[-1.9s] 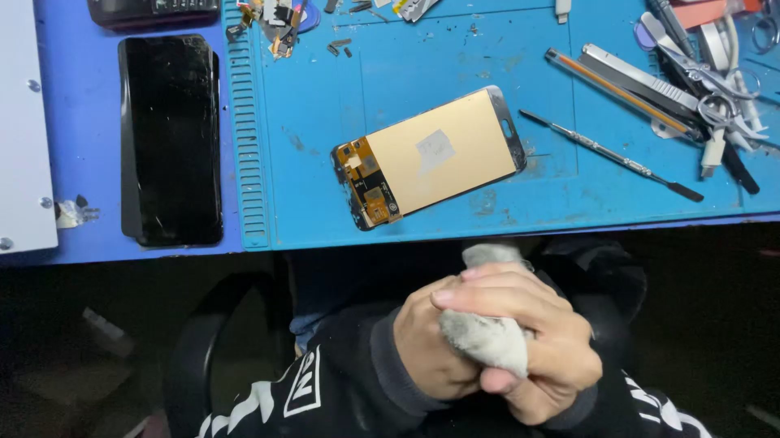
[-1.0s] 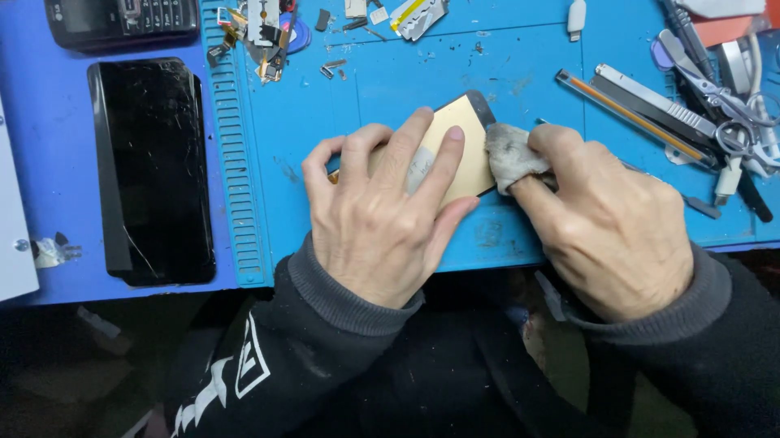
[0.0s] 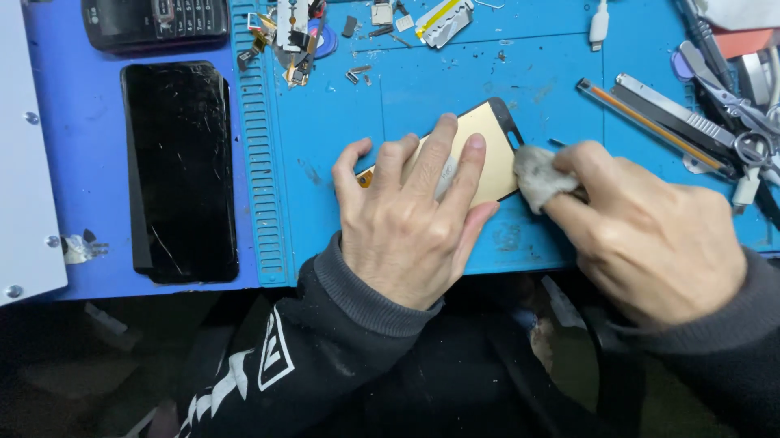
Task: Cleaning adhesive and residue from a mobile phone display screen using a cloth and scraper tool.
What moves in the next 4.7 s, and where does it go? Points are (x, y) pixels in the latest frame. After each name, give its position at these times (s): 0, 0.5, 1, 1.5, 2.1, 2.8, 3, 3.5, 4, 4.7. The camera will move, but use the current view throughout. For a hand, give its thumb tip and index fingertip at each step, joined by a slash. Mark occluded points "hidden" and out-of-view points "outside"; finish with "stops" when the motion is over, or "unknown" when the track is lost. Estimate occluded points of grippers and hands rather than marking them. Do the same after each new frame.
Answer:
phone display panel with gold backing: (444, 168) (445, 170) (443, 170) (444, 171) (443, 176) (450, 175) (461, 177) (461, 177) (469, 179) (515, 183)
stained gray-white cloth: (542, 178) (526, 144) (525, 138) (518, 130) (502, 170) (570, 230) (644, 214) (565, 195) (620, 232) (690, 169)
left hand: (487, 209)/(476, 144) (487, 209)/(472, 143) (486, 212)/(473, 143) (485, 209)/(473, 140) (483, 217)/(443, 107) (501, 226)/(454, 112) (500, 217)/(463, 123) (499, 219)/(474, 124) (497, 213)/(477, 127) (514, 266)/(473, 240)
right hand: (580, 224)/(536, 189) (551, 180)/(527, 162) (553, 162)/(519, 149) (543, 169)/(531, 159) (527, 213)/(513, 203) (616, 281)/(570, 247) (644, 260)/(628, 235) (580, 232)/(570, 221) (610, 282)/(605, 253) (590, 191)/(607, 169)

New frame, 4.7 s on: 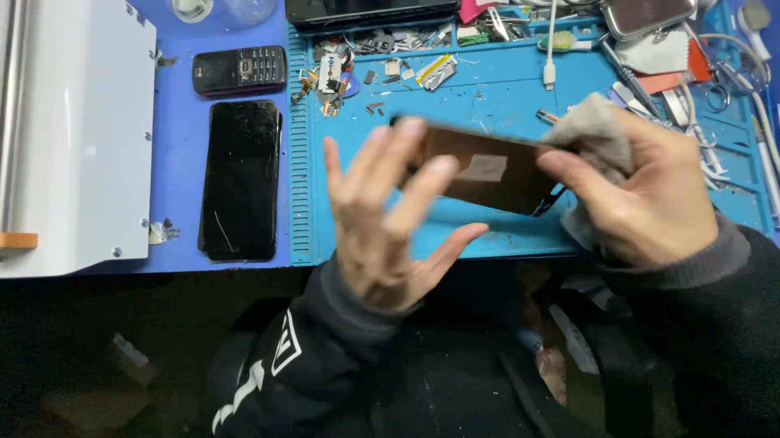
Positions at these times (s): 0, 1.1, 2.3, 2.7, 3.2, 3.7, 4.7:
phone display panel with gold backing: (480, 167) (429, 164) (432, 163) (430, 164) (437, 176) (449, 188) (461, 203)
stained gray-white cloth: (594, 152) (557, 245) (535, 256) (530, 255) (521, 240) (532, 211) (541, 161)
left hand: (479, 216)/(440, 161) (429, 159)/(429, 130) (441, 166)/(430, 132) (441, 167)/(435, 139) (452, 178)/(453, 160) (465, 190)/(464, 168) (481, 211)/(481, 181)
right hand: (534, 174)/(543, 158) (546, 225)/(540, 209) (524, 235)/(514, 220) (514, 236)/(509, 222) (502, 218)/(501, 213) (513, 193)/(515, 193) (516, 144)/(517, 150)

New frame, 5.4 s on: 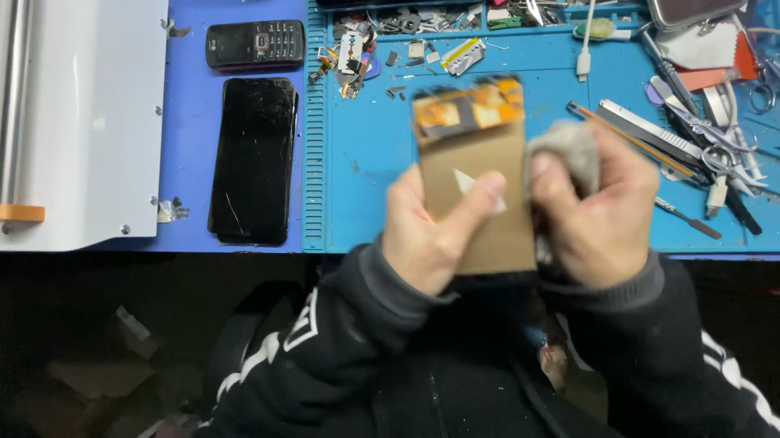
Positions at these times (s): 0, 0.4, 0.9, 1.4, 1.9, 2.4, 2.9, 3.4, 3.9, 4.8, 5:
phone display panel with gold backing: (475, 180) (429, 148) (472, 184) (455, 158) (422, 147) (460, 175) (488, 185) (461, 181) (487, 234) (448, 139) (454, 148)
stained gray-white cloth: (563, 170) (517, 243) (553, 149) (537, 193) (512, 225) (542, 145) (568, 114) (614, 191) (605, 201) (564, 234) (557, 230)
left hand: (494, 184)/(490, 152) (446, 137)/(460, 128) (487, 177)/(486, 138) (471, 154)/(476, 137) (438, 136)/(445, 121) (473, 167)/(472, 138) (507, 185)/(503, 156) (466, 169)/(474, 149) (498, 254)/(516, 215) (437, 135)/(446, 114) (447, 143)/(461, 117)
right hand: (540, 158)/(541, 166) (507, 207)/(507, 196) (531, 140)/(525, 140) (505, 185)/(506, 179) (512, 177)/(510, 172) (525, 127)/(524, 129) (528, 128)/(528, 127) (627, 152)/(613, 140) (573, 170)/(565, 144) (544, 201)/(539, 185) (537, 204)/(534, 200)

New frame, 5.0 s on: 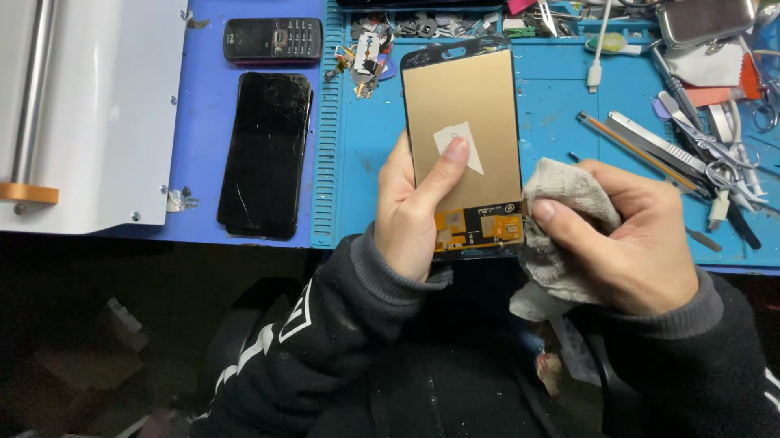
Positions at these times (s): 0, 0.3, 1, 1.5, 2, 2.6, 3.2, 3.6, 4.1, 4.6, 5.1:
phone display panel with gold backing: (463, 148) (472, 158) (477, 158) (479, 159) (475, 155) (483, 176) (495, 206) (509, 223) (485, 189) (516, 235) (561, 199)
stained gray-white cloth: (563, 236) (584, 236) (573, 250) (566, 253) (569, 251) (560, 234) (581, 182) (603, 150) (574, 213) (595, 227) (631, 239)
left hand: (457, 143)/(470, 118) (462, 151)/(477, 120) (469, 151)/(481, 121) (464, 149)/(482, 120) (465, 149)/(478, 124) (471, 162)/(491, 139) (492, 196)/(513, 174) (501, 207)/(522, 185) (475, 175)/(496, 157) (474, 154)/(497, 198) (458, 143)/(532, 185)
right hand: (543, 209)/(539, 205) (560, 207)/(554, 201) (549, 228)/(545, 215) (550, 224)/(537, 208) (544, 223)/(543, 217) (539, 208)/(535, 202) (575, 150)/(573, 153) (588, 129)/(582, 128) (587, 161)/(570, 142) (564, 194)/(547, 180) (611, 252)/(626, 249)

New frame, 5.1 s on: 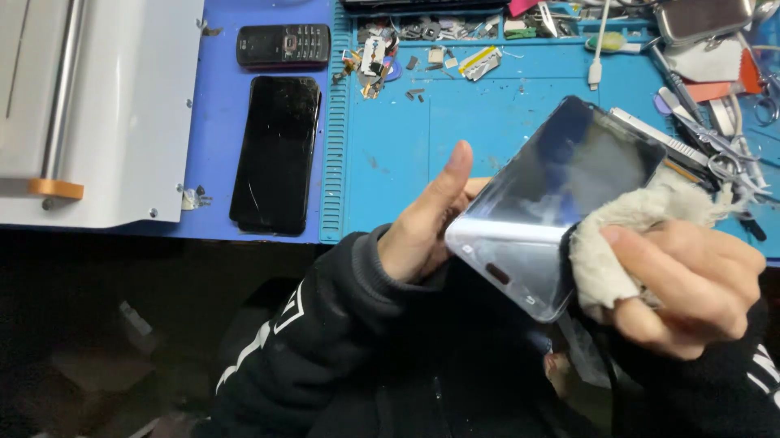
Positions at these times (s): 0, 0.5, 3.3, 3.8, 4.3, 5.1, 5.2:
phone display panel with gold backing: (558, 204) (513, 142) (447, 166) (436, 165) (418, 151) (417, 157) (415, 158)
stained gray-white cloth: (628, 243) (613, 227) hidden hidden hidden hidden hidden
double-ended metal scraper: hidden hidden hidden hidden (648, 201) (595, 213) (594, 215)
left hand: (458, 151)/(530, 191) (475, 171)/(516, 174) (377, 151)/(495, 170) (367, 149)/(486, 163) (348, 128)/(466, 141) (350, 130)/(460, 144) (349, 129)/(460, 144)
right hand: (609, 256)/(622, 253) (620, 193)/(617, 194) unknown

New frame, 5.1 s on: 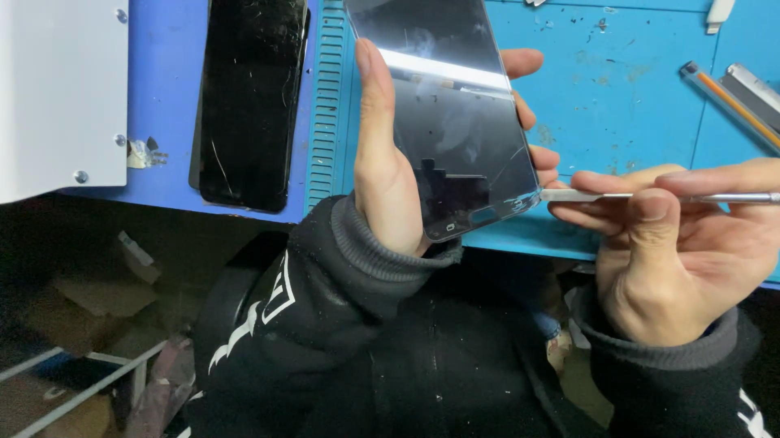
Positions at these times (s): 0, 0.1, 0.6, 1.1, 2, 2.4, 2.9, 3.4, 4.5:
phone display panel with gold backing: (446, 103) (444, 105) (445, 102) (461, 103) (462, 119) (465, 116) (472, 117) (455, 114) (450, 112)
double-ended metal scraper: (695, 197) (692, 199) (690, 212) (695, 195) (687, 182) (667, 187) (646, 204) (635, 190) (612, 192)
left hand: (339, 56)/(517, 81) (338, 55)/(516, 82) (350, 68)/(521, 77) (359, 54)/(538, 87) (357, 51)/(541, 100) (360, 40)/(547, 97) (361, 47)/(552, 104) (357, 51)/(538, 99) (345, 55)/(515, 82)
right hand: (654, 182)/(664, 175) (654, 184)/(662, 181) (637, 187)/(637, 183) (646, 185)/(662, 185) (617, 182)/(628, 185) (600, 189)/(607, 190) (568, 207)/(572, 196) (647, 179)/(658, 191) (615, 184)/(635, 191)

